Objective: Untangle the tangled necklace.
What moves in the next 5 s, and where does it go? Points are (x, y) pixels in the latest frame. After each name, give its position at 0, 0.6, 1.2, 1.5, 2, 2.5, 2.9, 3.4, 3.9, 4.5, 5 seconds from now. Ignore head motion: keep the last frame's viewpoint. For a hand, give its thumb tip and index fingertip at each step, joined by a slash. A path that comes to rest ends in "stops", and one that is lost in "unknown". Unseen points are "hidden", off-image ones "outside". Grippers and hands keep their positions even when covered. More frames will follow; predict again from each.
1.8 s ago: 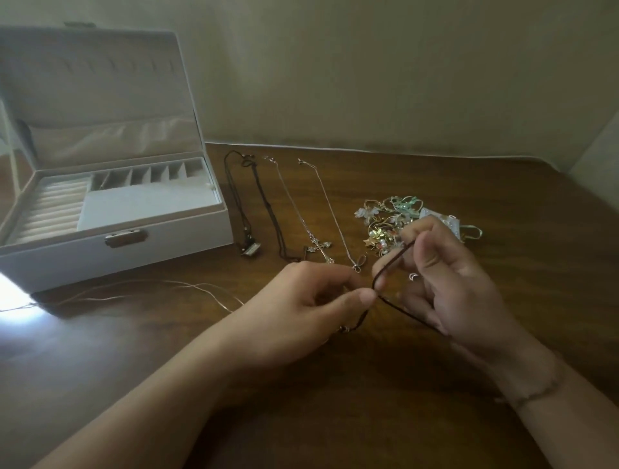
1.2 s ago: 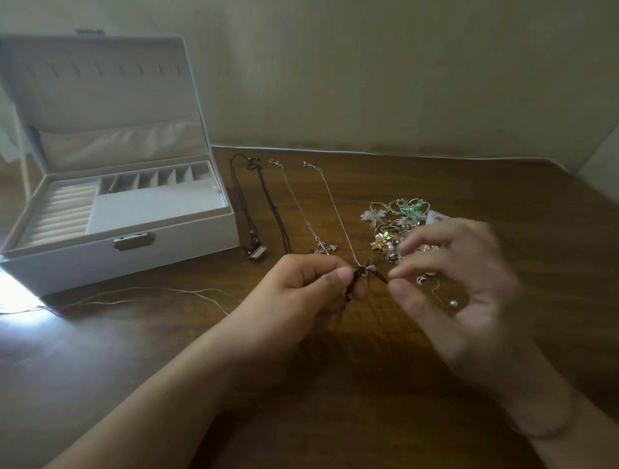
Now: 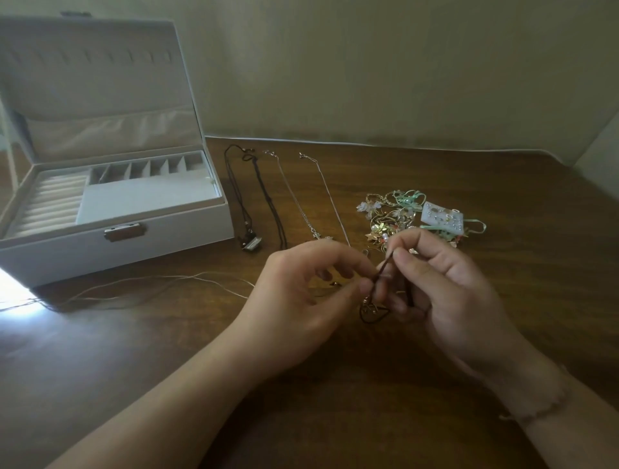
dark cord necklace with flower pendant: (375, 295) (383, 300) (375, 296) (380, 290) (382, 283) (397, 315) (427, 290) (407, 322) (332, 352) (322, 323) (330, 288)
thin chain necklace with starfish pendant: (145, 281) (139, 289) (141, 290) (143, 286) (135, 289) (118, 314) (86, 292) (37, 297) (57, 293) (62, 298) (61, 299)
left hand: (367, 283)/(373, 270) (372, 289)/(379, 286) (365, 288)/(374, 285) (386, 308)/(377, 292) (366, 305)/(368, 302) (354, 280)/(355, 276) (295, 292)/(327, 271) (277, 295)/(281, 303) (271, 330)/(313, 315) (302, 323)/(309, 317) (295, 300)/(293, 295)
right hand: (393, 253)/(384, 261) (398, 252)/(385, 255) (389, 255)/(376, 257) (392, 250)/(380, 260) (392, 246)/(387, 256) (440, 222)/(435, 236) (505, 207)/(505, 220) (438, 240)/(447, 263) (355, 338)/(330, 324) (325, 337)/(328, 323) (347, 289)/(331, 282)

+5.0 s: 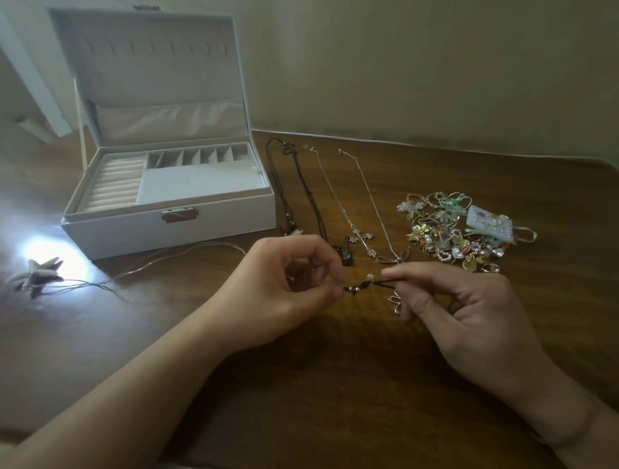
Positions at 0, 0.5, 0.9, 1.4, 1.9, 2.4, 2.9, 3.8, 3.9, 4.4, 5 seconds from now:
dark cord necklace with flower pendant: (379, 283) (373, 302) (394, 298) (377, 294) (377, 292) (378, 283) (375, 279) (370, 283) (371, 285) (379, 288) (342, 261)
thin chain necklace with starfish pendant: (133, 270) (135, 270) (137, 274) (140, 275) (141, 272) (138, 268) (139, 271) (139, 270) (140, 269) (136, 274) (107, 284)
left hand: (341, 292)/(342, 287) (365, 319)/(373, 297) (358, 301)/(366, 288) (354, 285)/(364, 265) (361, 292)/(368, 281) (353, 278)/(362, 278) (352, 273)/(373, 278) (369, 297)/(379, 277) (365, 294)/(375, 280) (383, 296)/(376, 282) (288, 214)/(301, 217)
right hand: (397, 286)/(380, 277) (384, 300)/(375, 288) (386, 314)/(370, 281) (391, 301)/(384, 300) (387, 299)/(384, 277) (381, 305)/(380, 274) (380, 285)/(378, 283) (377, 288)/(370, 282) (377, 292)/(369, 287) (385, 282)/(374, 295) (383, 297)/(389, 310)

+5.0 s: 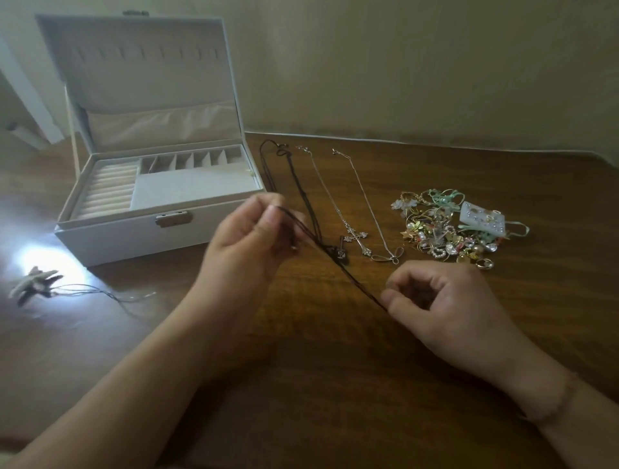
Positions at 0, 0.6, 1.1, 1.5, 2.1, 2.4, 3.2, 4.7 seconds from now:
dark cord necklace with flower pendant: (337, 261) (310, 290) (285, 309) (281, 308) (270, 310) (282, 302) (222, 182) hidden
thin chain necklace with starfish pendant: (102, 291) (63, 287) (217, 292) (241, 288) (85, 307) (101, 305) (210, 268) hidden
left hand: (281, 215)/(294, 218) (240, 269)/(252, 251) (167, 323)/(206, 276) (226, 290)/(235, 276) (257, 305)/(246, 289) (263, 296)/(268, 281) (208, 155)/(213, 168) unknown
right hand: (378, 295)/(385, 308) (405, 299)/(427, 314) (412, 310)/(394, 316) (380, 311)/(369, 302) (292, 308)/(280, 288) (305, 317)/(280, 283) (305, 300)/(295, 263) unknown

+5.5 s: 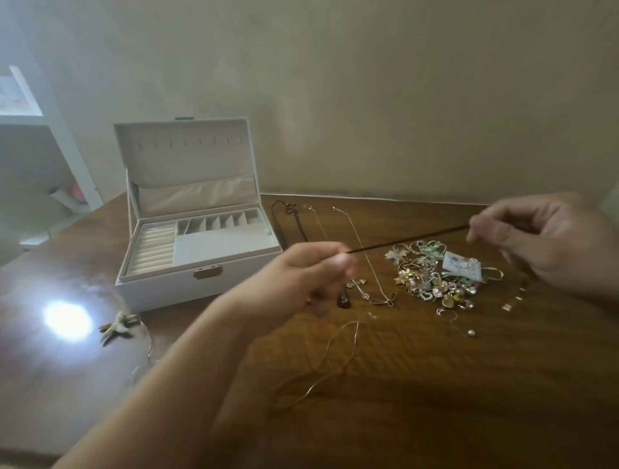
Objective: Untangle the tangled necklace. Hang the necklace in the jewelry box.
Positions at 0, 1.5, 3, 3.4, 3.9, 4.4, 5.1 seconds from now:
dark cord necklace with flower pendant: (426, 236) (346, 353) (346, 353) (367, 360) (382, 343) (287, 204) (145, 149)
thin chain necklace with starfish pendant: (150, 358) (155, 370) (203, 345) (203, 345) (203, 345) (203, 345) hidden
white jewelry box: (196, 215) (196, 215) (200, 215) (200, 216) (212, 240) (210, 234) (210, 234)
left hand: (350, 260)/(347, 282) (93, 343)/(115, 332) (190, 278)/(192, 262) (186, 274)/(197, 268) (203, 304)/(214, 290) (291, 186)/(293, 212) (121, 140)/(104, 147)
right hand: (465, 220)/(462, 247) (253, 421)/(266, 420) (343, 336)/(344, 326) (398, 365)/(396, 370) (400, 348)/(417, 338) (281, 198)/(281, 202) (177, 153)/(197, 170)

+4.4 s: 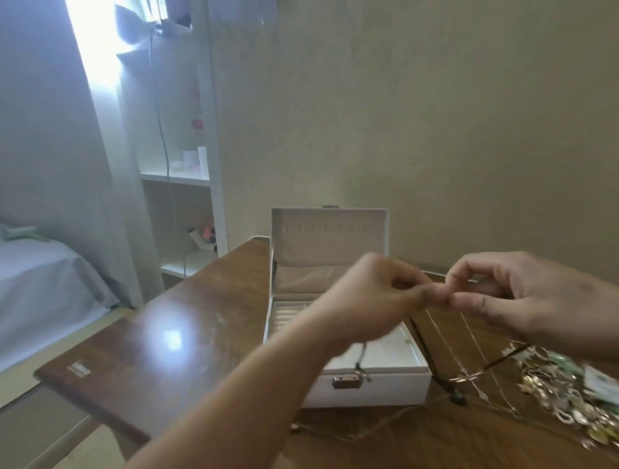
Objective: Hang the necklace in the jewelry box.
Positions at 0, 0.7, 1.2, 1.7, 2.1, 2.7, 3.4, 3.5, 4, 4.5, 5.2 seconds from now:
dark cord necklace with flower pendant: (455, 305) (297, 222) (293, 236) (281, 235) (279, 236) (280, 242) (286, 238) (286, 239) (281, 246) (282, 242) (282, 240)
left hand: (447, 284)/(441, 304) (278, 212)/(268, 217) (274, 223)/(266, 228) (272, 268)/(274, 279) (265, 289)/(269, 306) (274, 296)/(274, 314) (295, 286)/(283, 265) (291, 288)/(282, 263) (287, 286)/(288, 262) (277, 286)/(282, 273) (277, 282)/(285, 254)
right hand: (449, 298)/(438, 297) (314, 225)/(329, 242) (306, 247)/(321, 259) (299, 232)/(288, 232) (290, 255)/(279, 252) (295, 271)/(284, 252) (307, 236)/(305, 234) (298, 233)/(295, 229) (302, 260)/(297, 257) (294, 272)/(298, 275) (301, 273)/(283, 280)

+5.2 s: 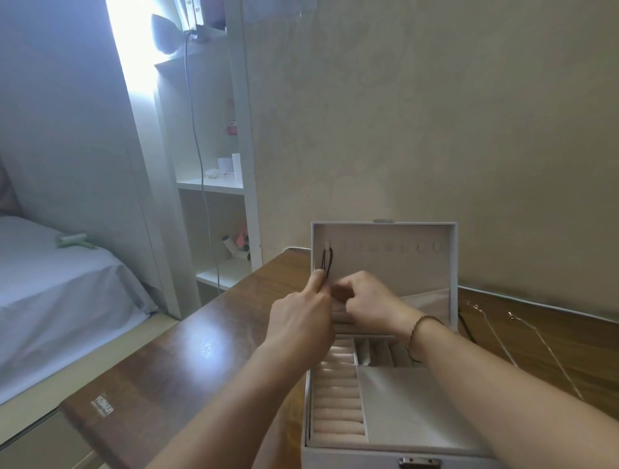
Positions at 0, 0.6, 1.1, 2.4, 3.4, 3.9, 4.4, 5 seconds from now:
thin chain necklace with starfish pendant: hidden outside outside outside outside (375, 325) (365, 326) (349, 335)
left hand: (321, 312)/(329, 277) (321, 286)/(329, 284) (360, 346)/(370, 345) (425, 416)/(447, 441) (431, 418)/(442, 459) (369, 356)/(392, 378) (348, 351)/(352, 383) (353, 351)/(353, 382)
right hand: (349, 302)/(329, 311) (355, 284)/(361, 275) outside (549, 343)/(563, 402) (409, 426)/(400, 443) (405, 319)/(403, 335) (406, 300)/(413, 307) (347, 350)/(347, 354)

